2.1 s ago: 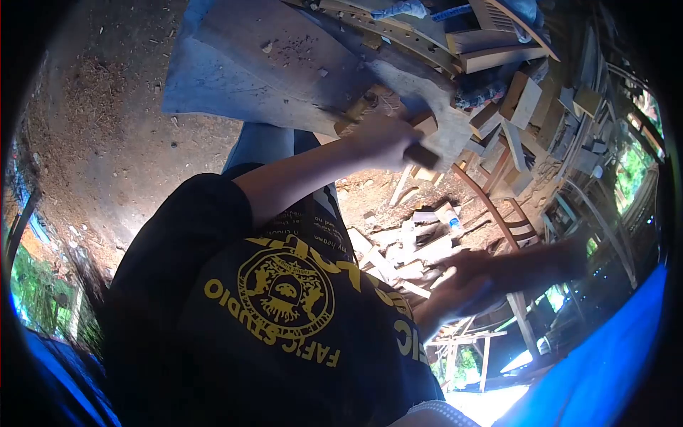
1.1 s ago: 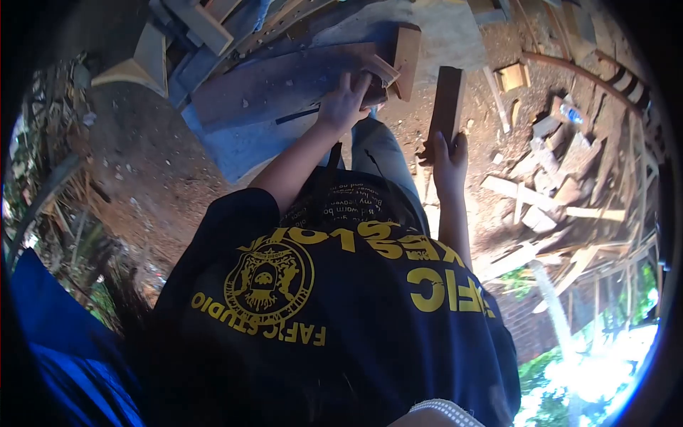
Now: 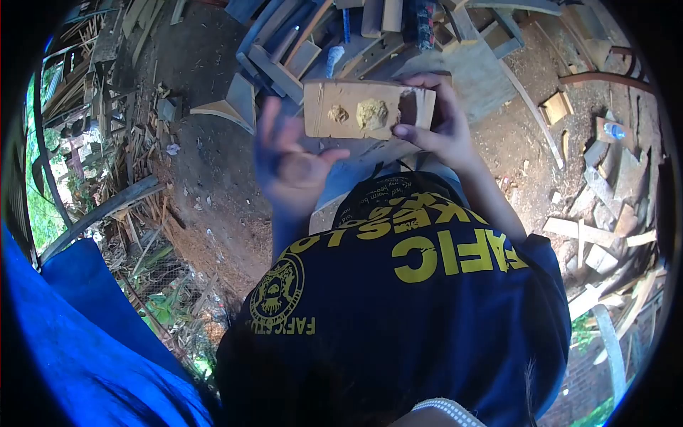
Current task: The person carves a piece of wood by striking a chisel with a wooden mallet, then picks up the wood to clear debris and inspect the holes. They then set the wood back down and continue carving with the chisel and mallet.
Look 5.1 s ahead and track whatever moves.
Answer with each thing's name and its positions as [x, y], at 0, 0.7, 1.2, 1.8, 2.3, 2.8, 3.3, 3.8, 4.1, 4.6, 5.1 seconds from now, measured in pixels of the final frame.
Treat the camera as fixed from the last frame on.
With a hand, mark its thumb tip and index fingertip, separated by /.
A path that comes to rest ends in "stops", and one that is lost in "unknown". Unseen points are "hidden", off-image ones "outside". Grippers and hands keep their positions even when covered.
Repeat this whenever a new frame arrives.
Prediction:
light wooden block with carved holes: [368, 110] [343, 140] [328, 142] [315, 152] [314, 117] [325, 109] [302, 113] [291, 109] [287, 110] [303, 119] [316, 125]
chisel with wooden handle: [299, 169] [237, 156] [235, 189] [254, 219] [252, 197] [266, 182] [266, 194] [279, 203] [282, 203] [288, 196] [288, 216]
left hand: [345, 150]/[309, 125] [304, 210]/[253, 109] [292, 219]/[246, 125] [270, 228]/[242, 150] [243, 187]/[243, 116] [242, 166]/[255, 105] [233, 191]/[236, 121] [236, 211]/[231, 128] [234, 214]/[228, 126] [229, 215]/[223, 123] [211, 212]/[239, 155]
right hand: [397, 132]/[406, 83] [394, 192]/[400, 116] [387, 206]/[393, 125] [357, 230]/[344, 177] [335, 226]/[330, 157] [333, 207]/[337, 166] [335, 235]/[353, 170] [334, 216]/[346, 203] [348, 210]/[348, 193] [363, 187]/[359, 184] [409, 171]/[417, 125]

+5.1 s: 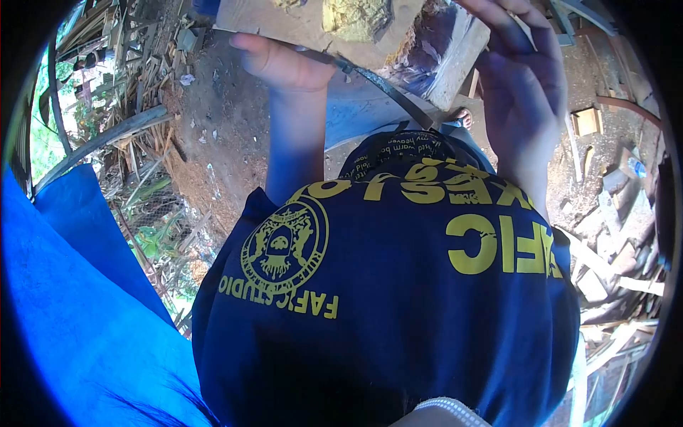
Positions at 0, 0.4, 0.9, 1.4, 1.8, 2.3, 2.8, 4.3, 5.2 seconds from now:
light wooden block with carved holes: [357, 30] [351, 3] outside outside [331, 22] [345, 16] [343, 14] [368, 23] [342, 42]
chisel with wooden handle: [320, 57] [327, 46] [310, 42] [307, 46] [180, 13] [194, 1] [202, 23] [332, 65] [328, 81]
left hand: [214, 22]/outside [228, 19]/outside [215, 11]/outside [189, 49]/outside [221, 107]/outside [229, 86]/outside [230, 67]/outside [245, 55]/outside [264, 89]/outside
right hand: [505, 27]/outside [437, 73]/[438, 23] [471, 48]/outside [427, 34]/outside [398, 34]/outside [422, 44]/outside [418, 66]/outside [420, 69]/outside [406, 69]/[423, 0]

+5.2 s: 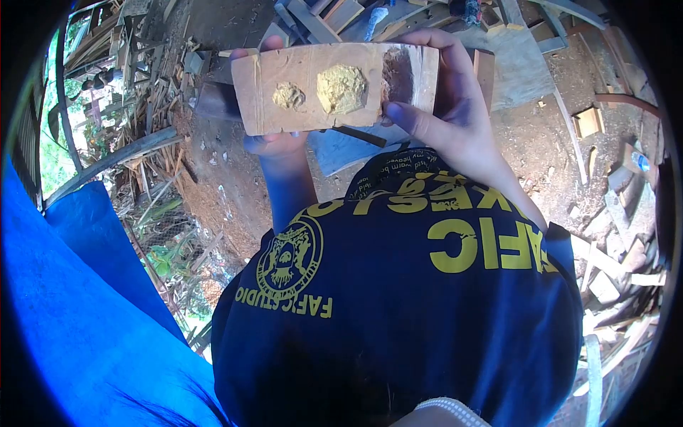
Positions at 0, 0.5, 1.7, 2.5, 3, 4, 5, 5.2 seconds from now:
light wooden block with carved holes: [336, 88] [410, 82] [417, 88] [417, 88] [417, 88] [417, 88] [424, 89] [424, 88]
chisel with wooden handle: [326, 126] [287, 102] [457, 85] [458, 73] [467, 75] [469, 83] [448, 72] [453, 59]
dark flat wooden mallet: [485, 77] [485, 77] [443, 51] [590, 49] [627, 95] hidden [495, 28] [495, 11]
left hand: [271, 136]/[235, 46] [316, 95]/[304, 92] [474, 89]/[468, 80] [479, 69]/[473, 67] [485, 72]/[478, 71] [491, 87]/[487, 78] [401, 51]/[394, 61] [401, 50]/[396, 61]
right hand: [391, 113]/[404, 44] [414, 89]/[427, 73] [460, 95]/[467, 91] [555, 63]/[559, 59] [557, 85]/[567, 83] [603, 113]/[609, 110] [491, 41]/[504, 36] [490, 18]/[501, 13]

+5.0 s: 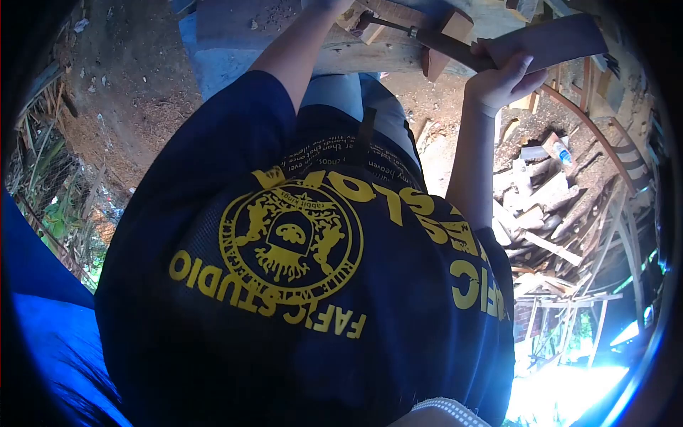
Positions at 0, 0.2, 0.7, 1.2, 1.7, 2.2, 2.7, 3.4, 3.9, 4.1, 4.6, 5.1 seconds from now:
light wooden block with carved holes: [361, 21] [362, 20] [355, 28] [359, 27] [360, 24] [340, 6] outside outside hidden hidden outside [326, 10]
chisel with wooden handle: [432, 39] [442, 21] [440, 8] outside [471, 73] [411, 224] [384, 226] [390, 212] [393, 205] [395, 202] [398, 195] [402, 219]
dark flat wooden mallet: [544, 45] [547, 20] outside outside [563, 30] [487, 216] [446, 213] [447, 185] [449, 168] [449, 166] [448, 172] [464, 211]
left hand: outside outside outside outside outside [319, 19]/outside [308, 16]/[334, 11] unknown
right hand: [529, 53]/[537, 50] [537, 23]/[545, 20] outside outside [558, 43]/[564, 49] [472, 223]/[475, 226] [431, 223]/[432, 223] [432, 199]/[440, 200] [435, 187]/[444, 186] [435, 185]/[444, 184] [434, 189]/[443, 189] [445, 227]/[448, 224]

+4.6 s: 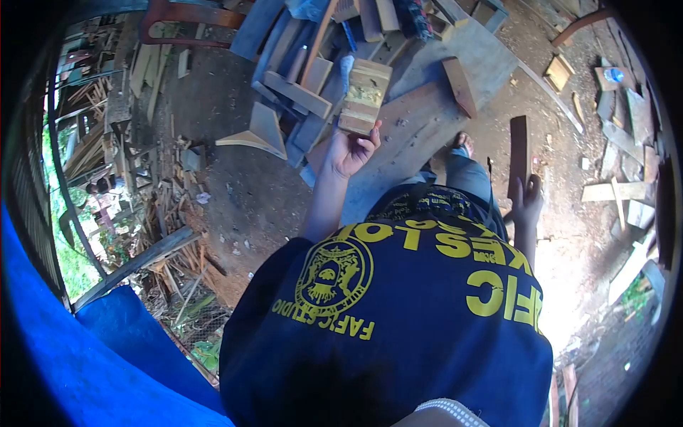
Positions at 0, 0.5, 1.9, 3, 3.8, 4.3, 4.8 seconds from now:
light wooden block with carved holes: [364, 97] [386, 125] [426, 116] [402, 125] [327, 164] [332, 180] [407, 125]
chisel with wooden handle: [502, 205] [515, 221] [458, 178] [476, 173] [472, 189] [476, 192] [475, 197]
dark flat wooden mallet: [519, 160] [549, 176] [514, 126] [528, 121] [512, 135] [525, 142] [522, 147]
left hand: [346, 112]/[374, 115] [363, 131]/[381, 140] [437, 130]/[411, 127] [406, 147]/[382, 133] [350, 168]/[334, 175] [351, 192]/[331, 195] [412, 144]/[388, 131]
right hand: [519, 179]/[528, 177] [545, 199]/[550, 198] [510, 170]/[518, 158] [525, 162]/[531, 153] [514, 176]/[521, 167] [524, 176]/[528, 170] [519, 183]/[525, 175]

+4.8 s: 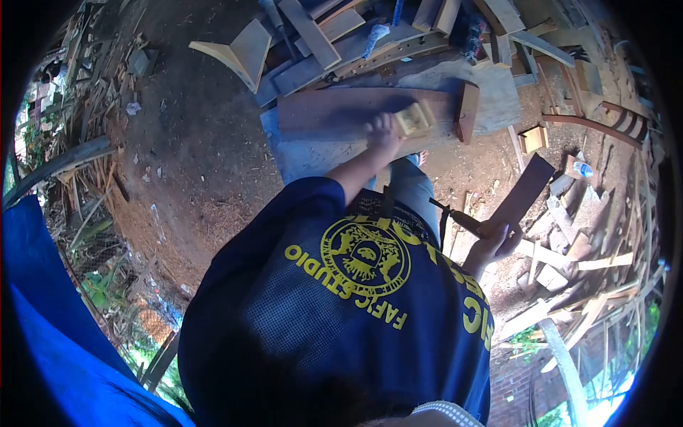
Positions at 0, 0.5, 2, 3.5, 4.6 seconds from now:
light wooden block with carved holes: [412, 120] [252, 180] [396, 105] stops
chisel with wooden handle: [459, 218] [464, 204] [452, 140] [447, 115] [450, 130]
dark flat wooden mallet: [520, 197] [519, 176] [560, 189] [569, 168] [497, 157]
left hand: [402, 137]/[385, 115] [272, 170]/[259, 168] [460, 150]/[468, 143] [464, 128]/[465, 119] [469, 142]/[466, 135]
right hand: [507, 225]/[509, 219] [511, 203]/[514, 200] [537, 197]/[548, 196] [554, 193]/[553, 180] [500, 176]/[498, 175]

